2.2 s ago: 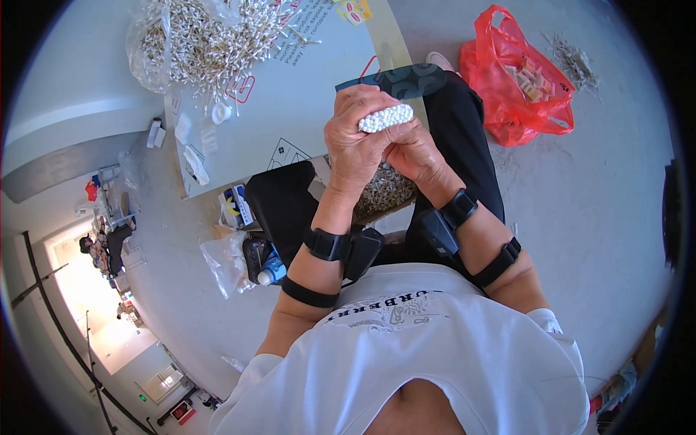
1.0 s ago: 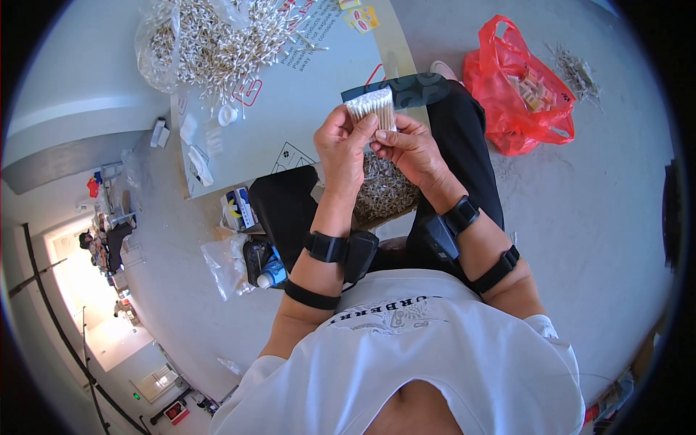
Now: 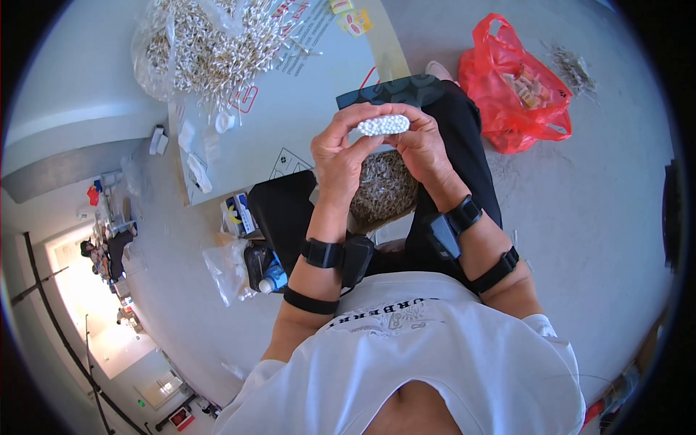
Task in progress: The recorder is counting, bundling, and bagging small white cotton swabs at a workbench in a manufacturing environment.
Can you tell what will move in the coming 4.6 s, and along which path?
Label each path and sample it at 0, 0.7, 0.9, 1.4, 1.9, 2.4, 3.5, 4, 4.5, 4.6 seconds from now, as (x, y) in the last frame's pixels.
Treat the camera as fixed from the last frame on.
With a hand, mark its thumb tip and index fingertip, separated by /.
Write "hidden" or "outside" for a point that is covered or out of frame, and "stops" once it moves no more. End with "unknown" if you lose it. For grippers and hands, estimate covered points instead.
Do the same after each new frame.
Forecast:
bagged pack of cotton swabs: (383, 126) (489, 96) (492, 104) hidden hidden hidden hidden hidden hidden hidden
small clear plastic bag: hidden hidden hidden hidden hidden hidden (221, 142) (211, 154) (355, 163) (350, 164)
left hand: (381, 138)/(371, 110) (376, 144)/(376, 134) (368, 146)/(371, 138) (376, 144)/(378, 139) (237, 140)/(239, 141) (243, 113)/(245, 114) (231, 149)/(225, 153) (210, 162)/(208, 162) (350, 183)/(348, 174) (338, 170)/(335, 165)
right hand: (382, 130)/(380, 111) (499, 106)/(478, 99) (501, 108)/(483, 103) (484, 69)/(475, 70) (369, 126)/(367, 127) (392, 115)/(390, 114) (388, 117)/(386, 117) (376, 118)/(374, 117) (357, 147)/(350, 149) (360, 145)/(351, 146)

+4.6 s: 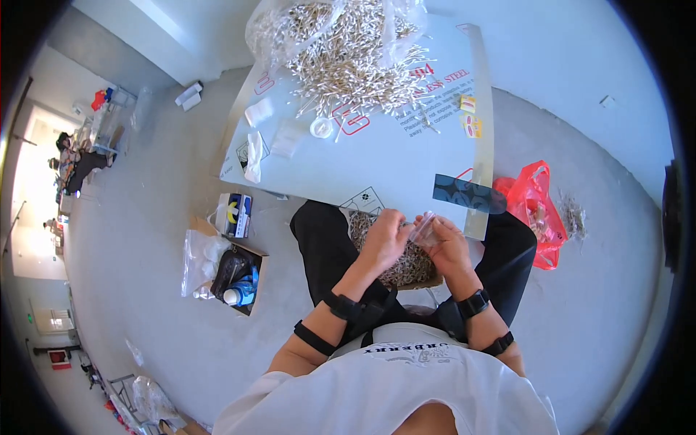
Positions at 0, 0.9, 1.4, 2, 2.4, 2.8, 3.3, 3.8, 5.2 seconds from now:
small clear plastic bag: (421, 228) (447, 236) (452, 240) (463, 237) (481, 222) (489, 219) (504, 210) (523, 203) (493, 204)
left hand: (411, 228)/(409, 223) (439, 228)/(431, 230) (454, 237)/(449, 240) (452, 224)/(448, 223) (471, 210)/(475, 195) (482, 209)/(493, 201) (501, 204)/(510, 197) (510, 196)/(516, 192) (478, 185)/(476, 183)
right hand: (435, 218)/(426, 215) (452, 225)/(452, 230) (457, 229)/(455, 235) (470, 232)/(471, 239) (483, 232)/(476, 244) (494, 221)/(482, 220) (498, 222)/(496, 220) (508, 210)/(518, 208) (472, 210)/(487, 209)

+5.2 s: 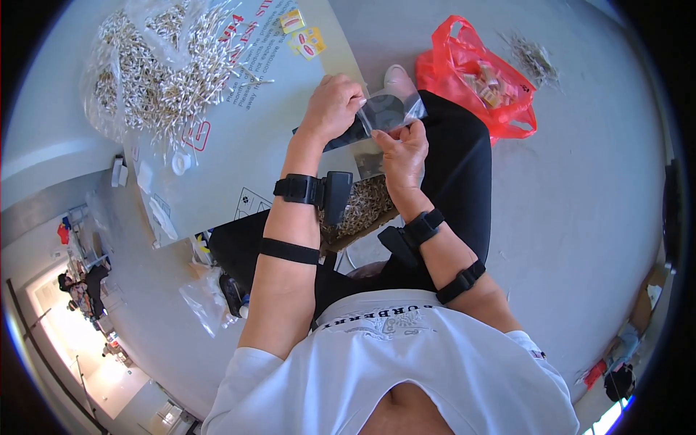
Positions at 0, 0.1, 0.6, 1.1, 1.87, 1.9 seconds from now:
left hand: (361, 100)/(358, 99) (355, 101)/(353, 99) (364, 107)/(358, 100) (250, 152)/(229, 146) (218, 88)/(209, 81) (215, 85)/(207, 80)
right hand: (372, 132)/(394, 116) (368, 137)/(387, 120) (369, 128)/(385, 127) (369, 134)/(378, 136) (279, 87)/(278, 79) (278, 89)/(277, 83)

